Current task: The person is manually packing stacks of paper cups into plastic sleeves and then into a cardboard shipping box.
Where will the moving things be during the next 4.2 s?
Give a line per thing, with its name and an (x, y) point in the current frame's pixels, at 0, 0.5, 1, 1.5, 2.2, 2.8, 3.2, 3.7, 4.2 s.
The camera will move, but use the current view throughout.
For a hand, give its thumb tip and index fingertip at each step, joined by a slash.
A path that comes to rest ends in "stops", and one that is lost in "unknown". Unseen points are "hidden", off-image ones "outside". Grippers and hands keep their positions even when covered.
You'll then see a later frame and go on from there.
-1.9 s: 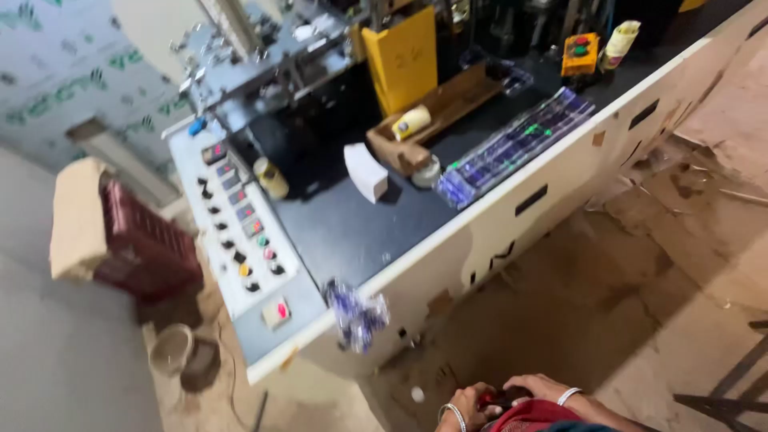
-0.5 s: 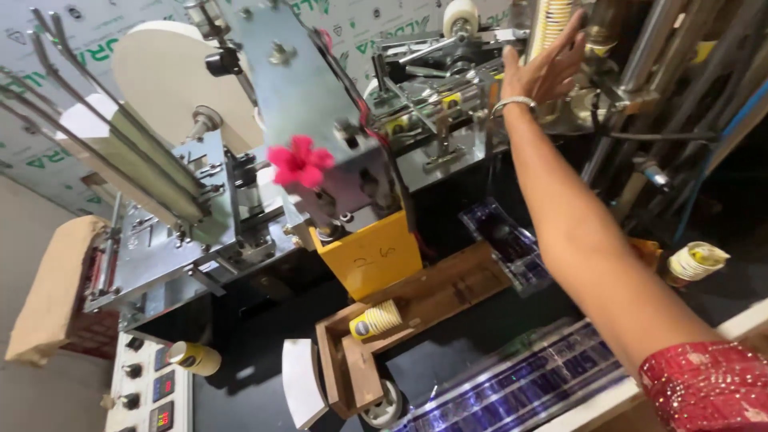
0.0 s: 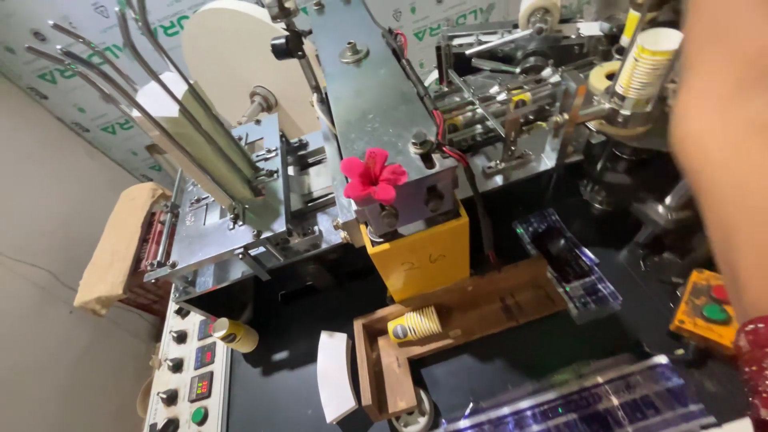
long stack of yellow paper cups: (648, 62) (645, 187) (522, 292) (469, 318) (509, 319) stops
stack of white curved paper blanks: (336, 376) (336, 376) (336, 376) (336, 376) (380, 383) (361, 398) (364, 431) outside outside
right hand: (655, 13)/outside (628, 213)/(695, 175) (498, 316)/(528, 298) (513, 347)/(516, 318) (352, 374)/(364, 350) (330, 403)/(329, 355) (377, 429)/(343, 399) outside/(343, 405) outside/(342, 417)

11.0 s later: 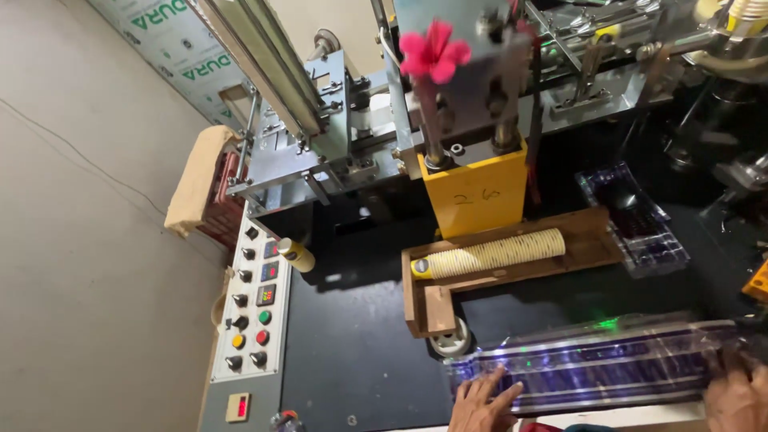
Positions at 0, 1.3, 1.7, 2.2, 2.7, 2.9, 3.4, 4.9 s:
long stack of yellow paper cups: (492, 254) (492, 254) (492, 254) (492, 254) (492, 254) (492, 254) (492, 254) (498, 287)
clear plastic sleeve with purple print: (594, 358) (594, 353) (589, 362) (581, 366) (583, 360) (580, 360) (585, 365) (487, 361)
left hand: (508, 416)/(516, 386) (582, 328)/(578, 327) (586, 356)/(581, 352) (578, 350)/(572, 345) (575, 350)/(570, 343) (567, 349)/(560, 348) (561, 359)/(556, 357) (444, 309)/(435, 313)
right hand: (721, 366)/(714, 358) (610, 342)/(620, 346) (590, 358)/(608, 363) (589, 373)/(595, 371) (588, 369)/(598, 369) (591, 369)/(599, 360) (598, 349)/(604, 343) (536, 299)/(553, 269)

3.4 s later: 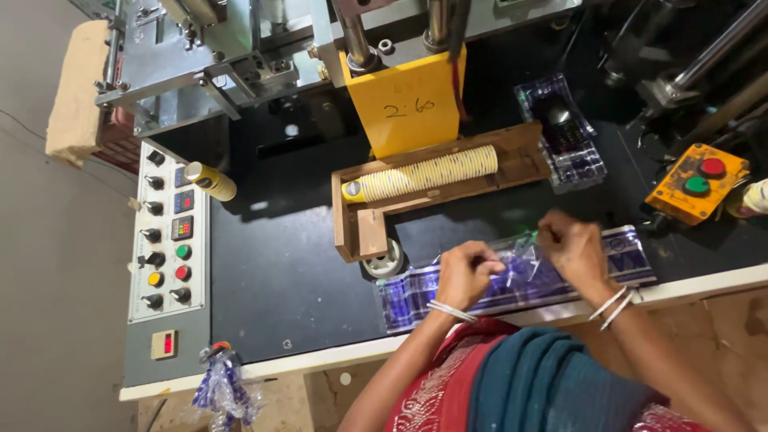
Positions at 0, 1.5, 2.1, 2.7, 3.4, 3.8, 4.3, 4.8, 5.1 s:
long stack of yellow paper cups: (422, 175) (435, 204) (459, 297) (442, 319) (431, 323) (382, 284) (297, 190) hidden hidden
clear plastic sleeve with purple print: (516, 262) (427, 268) (405, 246) (402, 216) (418, 248) (441, 259) (338, 245) (437, 300) (392, 216)
left hand: (495, 259)/(491, 258) (383, 224)/(374, 229) (396, 204)/(389, 194) (391, 206)/(388, 200) (417, 293)/(414, 292) (326, 217)/(334, 221) (280, 217)/(289, 211) (436, 235)/(431, 234) (466, 255)/(450, 249)
right hand: (529, 245)/(534, 238) (474, 205)/(490, 173) (456, 215)/(433, 222) (427, 223)/(415, 228) (499, 293)/(494, 296) (455, 272)/(461, 243) (473, 281)/(492, 252) (524, 309)/(547, 273) (516, 358)/(547, 307)

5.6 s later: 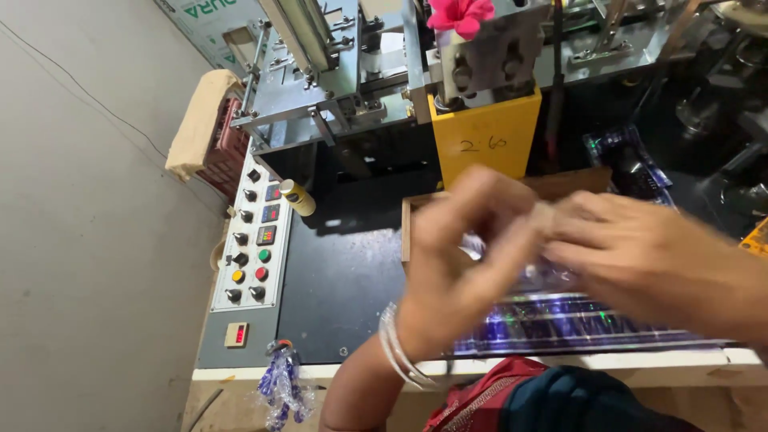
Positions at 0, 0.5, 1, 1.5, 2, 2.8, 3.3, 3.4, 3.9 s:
long stack of yellow paper cups: (516, 258) (589, 293) (529, 266) (530, 305) (375, 105) (483, 321) (477, 282) (471, 290) (459, 300)
clear plastic sleeve with purple print: (528, 258) (589, 290) (529, 261) (525, 303) (374, 119) (480, 316) (475, 282) (466, 288) (459, 300)
left hand: (540, 231)/(527, 228) (549, 283)/(550, 288) (456, 220)/(456, 215) (469, 295)/(478, 263) (390, 249)/(392, 263) (469, 271)/(469, 266) (468, 279)/(459, 277) (448, 266)/(442, 268) (435, 313)/(416, 299)
right hand: (572, 283)/(553, 252) (633, 272)/(611, 268) (593, 261)/(570, 235) (527, 280)/(521, 261) (425, 210)/(427, 194) (487, 268)/(478, 254) (462, 330)/(456, 259) (450, 335)/(452, 264) (476, 316)/(503, 319)

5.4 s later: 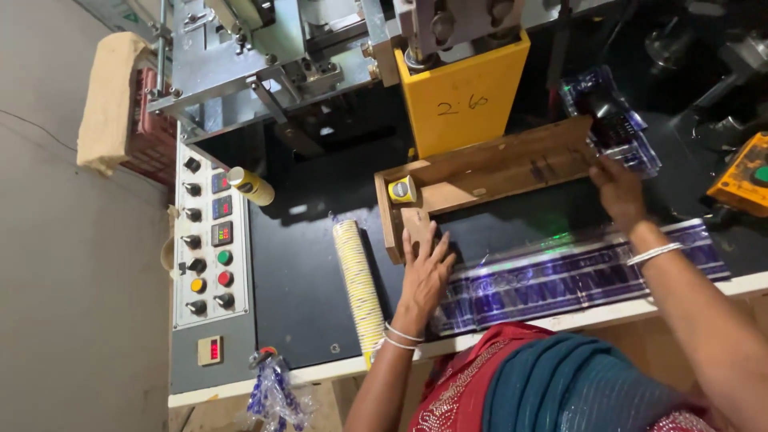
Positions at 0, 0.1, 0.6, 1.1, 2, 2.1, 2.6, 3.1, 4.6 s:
L-shaped wooden tray: (480, 176) (474, 178) (450, 181) (453, 182) (464, 166) stops
pile of purple printed plastic sleeves: (574, 276) (574, 276) (574, 276) (574, 276) (529, 262) (528, 263) (525, 263) (534, 261) (526, 271)
left hand: (447, 266)/(453, 254) (442, 271)/(446, 260) (393, 266)/(357, 250) (383, 258)/(360, 251) (429, 292)/(401, 284) (430, 293)/(404, 285) (418, 290)/(404, 286) (501, 307)/(509, 266) (565, 303)/(569, 268)
right hand: (593, 167)/(602, 154) (576, 173)/(580, 155) (555, 176)/(571, 158) (554, 173)/(564, 156) (632, 231)/(659, 219) (630, 232)/(658, 220) (623, 243)/(653, 228) (622, 259)/(641, 238) (623, 259)/(624, 252)

